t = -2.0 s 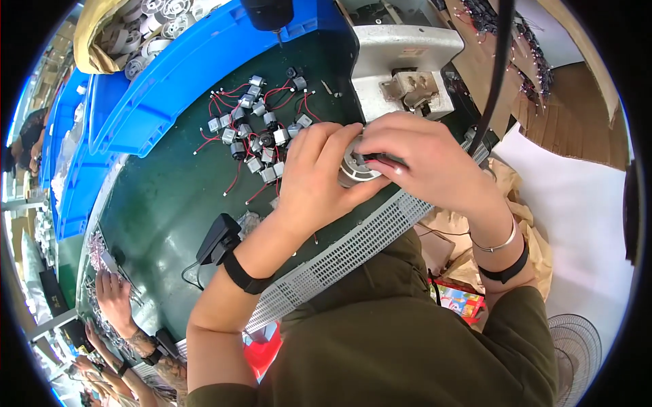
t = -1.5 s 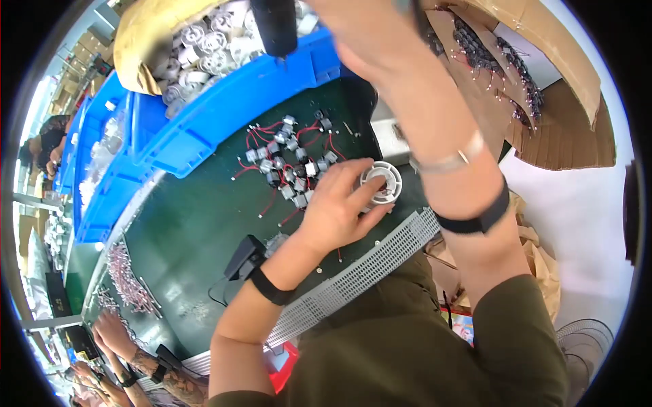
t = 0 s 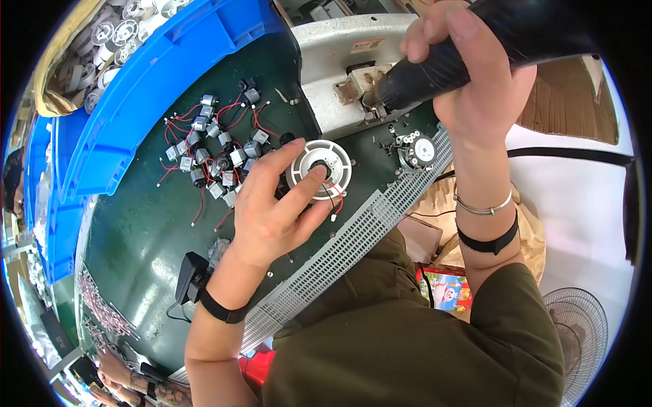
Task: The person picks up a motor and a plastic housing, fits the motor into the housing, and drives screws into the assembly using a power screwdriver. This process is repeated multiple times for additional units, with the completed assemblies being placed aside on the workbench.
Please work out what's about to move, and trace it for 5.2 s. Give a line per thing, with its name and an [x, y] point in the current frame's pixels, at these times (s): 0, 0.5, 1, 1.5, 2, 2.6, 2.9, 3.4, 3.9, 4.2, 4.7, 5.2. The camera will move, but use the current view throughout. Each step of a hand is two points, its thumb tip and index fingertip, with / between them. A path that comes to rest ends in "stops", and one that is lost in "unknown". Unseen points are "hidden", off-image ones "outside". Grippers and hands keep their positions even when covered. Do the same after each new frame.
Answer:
black power screwdriver: [479, 51] [455, 65] [447, 58] [455, 76] outside outside outside outside outside outside outside outside
round white plastic housing: [321, 170] [319, 168] [326, 166] [333, 165] [93, 231] hidden hidden hidden [104, 301] stops
small motor with wires: [320, 170] [318, 169] [325, 166] [332, 166] [91, 234] hidden hidden hidden [104, 300] [104, 300] [104, 300] hidden
round white plastic housing: hidden hidden hidden hidden hidden hidden [155, 30] [152, 136] [325, 165] [320, 175] [318, 168] [319, 163]
small motor with wires: hidden hidden hidden hidden hidden hidden [246, 116] [333, 132] [339, 157] [332, 168] [319, 168] [319, 165]
left hand: [323, 199]/[321, 171] [326, 194]/[320, 170] [334, 195]/[327, 169] [337, 197]/[329, 170] [136, 202]/[107, 190] [75, 119]/[68, 99] [160, 38]/[164, 16] [153, 153]/[143, 110] [335, 196]/[318, 144] [315, 198]/[313, 141] [319, 208]/[304, 148] [319, 192]/[322, 166]
right hand: [441, 0]/outside outside outside [402, 48]/[360, 63] unknown

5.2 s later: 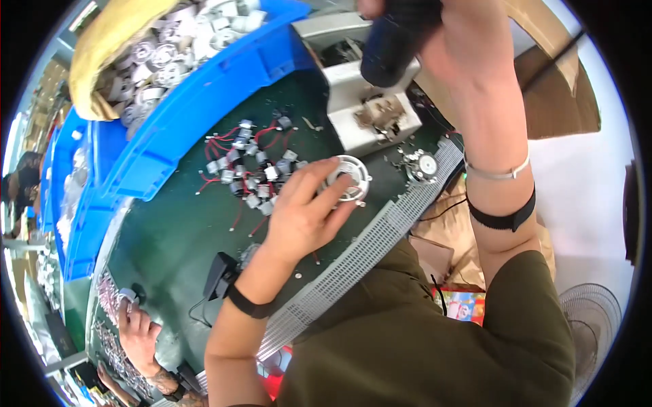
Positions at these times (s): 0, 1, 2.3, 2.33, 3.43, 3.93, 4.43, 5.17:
black power screwdriver: [397, 36] [472, 77] [430, 84] [430, 84] [373, 2] outside stops
round white plastic housing: [345, 179] [344, 182] [350, 180] [350, 180] [156, 213] [134, 260] [123, 289] [123, 289]
small motor with wires: [345, 180] [346, 178] [347, 180] [347, 180] [147, 227] hidden hidden [124, 288]
round white plastic housing: hidden hidden hidden hidden hidden hidden [210, 52] [351, 183]
small motor with wires: hidden hidden hidden hidden hidden hidden [267, 205] [363, 165]
left hand: [345, 203]/[348, 180] [345, 206]/[346, 182] [354, 203]/[350, 183] [354, 203]/[350, 183] [176, 219]/[152, 207] [123, 163]/[107, 148] [210, 55]/[201, 47] [356, 204]/[341, 158]
right hand: outside [426, 61]/[438, 24] [355, 74]/[354, 22] [354, 76]/[352, 23] [364, 16]/outside [267, 155]/[267, 145] [267, 224]/[261, 199] [373, 176]/[358, 150]

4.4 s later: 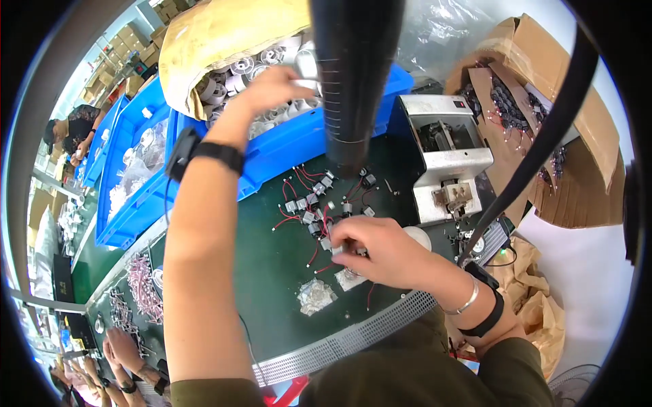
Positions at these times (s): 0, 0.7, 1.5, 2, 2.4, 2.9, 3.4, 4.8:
black power screwdriver: [354, 66] [354, 66] [354, 66] [450, 113] [520, 154] [519, 160] [525, 161] [499, 172]
round white plastic housing: [305, 88] [413, 246] [410, 244] [409, 242] [407, 243] [407, 244] [408, 243] [413, 242]
small motor with wires: [341, 249] [430, 235] [410, 244] [408, 242] [405, 243] [406, 243] stops
left hand: [306, 91]/[295, 79] [410, 263]/[409, 222] [407, 268]/[411, 237] [402, 261]/[411, 242] [398, 264]/[408, 245] [402, 265]/[408, 245] [401, 264]/[407, 244] [406, 263]/[411, 243]
right hand: [337, 265]/[338, 244] [433, 244]/[426, 219] [415, 116]/[426, 75] [456, 121]/[459, 59] [497, 156]/[507, 112] [494, 165]/[503, 124] [500, 165]/[515, 119] [469, 178]/[475, 110]

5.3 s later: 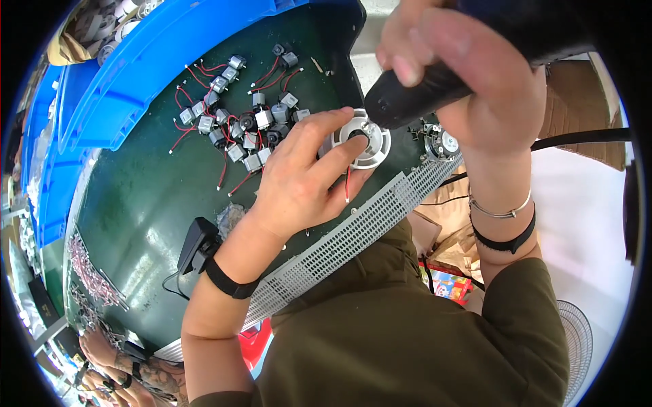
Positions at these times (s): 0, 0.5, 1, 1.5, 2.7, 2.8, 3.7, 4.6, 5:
black power screwdriver: [474, 61] [506, 41] outside outside stops
round white plastic housing: [362, 139] [363, 140] [98, 216] [88, 267] [88, 267] [88, 267] hidden hidden hidden
small motor with wires: [360, 140] [362, 141] [98, 216] [87, 264] [87, 264] hidden hidden hidden hidden
round white plastic housing: hidden hidden hidden hidden [363, 137] [364, 135] [350, 137] [357, 141] [357, 141]
small motor with wires: [289, 59] [289, 59] [289, 59] hidden [424, 101] [408, 101] hidden [358, 141] [362, 141]
left hand: [361, 170]/[360, 142] [366, 172]/[366, 143] [106, 230]/[82, 209] outside [363, 167]/[376, 149] [365, 168]/[373, 151] [351, 164]/[356, 91] [319, 159]/[305, 100] [273, 98]/[258, 61]
right hand: [383, 29]/[385, 12] [470, 63]/outside outside [272, 57]/[270, 51] [422, 118]/[429, 75] [415, 122]/[415, 82] [387, 157]/[360, 145] [390, 159]/[361, 138] [407, 163]/[377, 142]

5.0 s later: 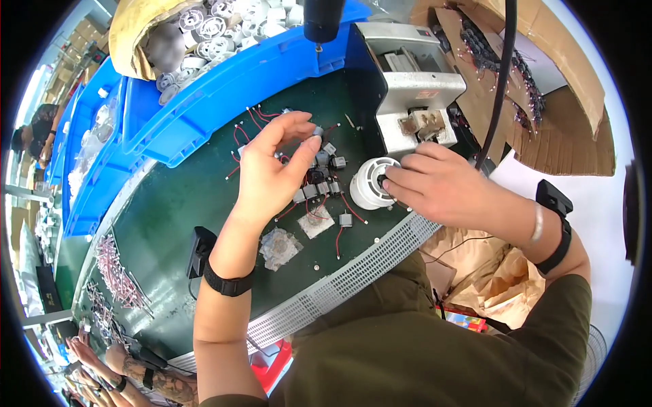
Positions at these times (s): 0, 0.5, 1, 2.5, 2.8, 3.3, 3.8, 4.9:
black power screwdriver: [323, 18] [342, 14] [466, 57] [501, 110] [488, 116] [466, 107] [462, 114] [334, 1]
round white plastic housing: [379, 181] [384, 183] [384, 183] [380, 183] [380, 180] [384, 180] [387, 181] [130, 257]
left hand: [319, 147]/[308, 117] [362, 81]/[354, 89] [393, 122]/[383, 117] [373, 211]/[377, 184] [378, 207]/[378, 183] [382, 205]/[381, 183] [382, 208]/[383, 183] [136, 134]/[122, 108]
right hand: [417, 198]/[394, 182] outside unknown

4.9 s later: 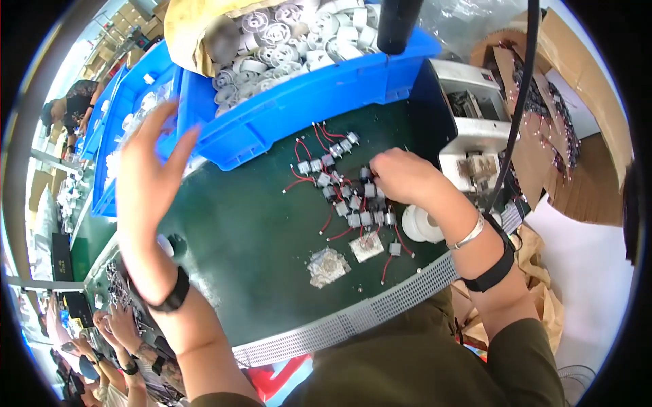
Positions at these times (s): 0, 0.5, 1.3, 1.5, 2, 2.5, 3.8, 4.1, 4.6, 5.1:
black power screwdriver: [399, 24] [399, 24] [368, 23] [359, 23] [338, 24] [539, 142] [544, 153] [544, 152] [533, 176] [531, 174]
round white plastic housing: hidden [279, 57] [428, 220] [426, 217] [432, 217] [423, 212] [423, 217] [423, 217] [429, 214] [431, 215]
small motor with wires: hidden [370, 177] [436, 213] [433, 215] [429, 216] [418, 212] [417, 217] [418, 217] [426, 213] [428, 215]
left hand: [189, 133]/[174, 102] [280, 69]/[276, 48] [428, 243]/[425, 199] [433, 238]/[421, 194] [431, 243]/[438, 216] [421, 238]/[427, 214] [422, 243]/[426, 216] [422, 243]/[426, 217] [428, 239]/[429, 216] [429, 239]/[430, 217]
right hand: [384, 181]/[384, 180] [366, 193]/[358, 160] [448, 226]/[445, 205] [438, 224]/[439, 207] outside [546, 134]/[552, 102] [548, 135]/[549, 109] [546, 133]/[549, 108] [571, 168]/[549, 106] [558, 170]/[532, 116]

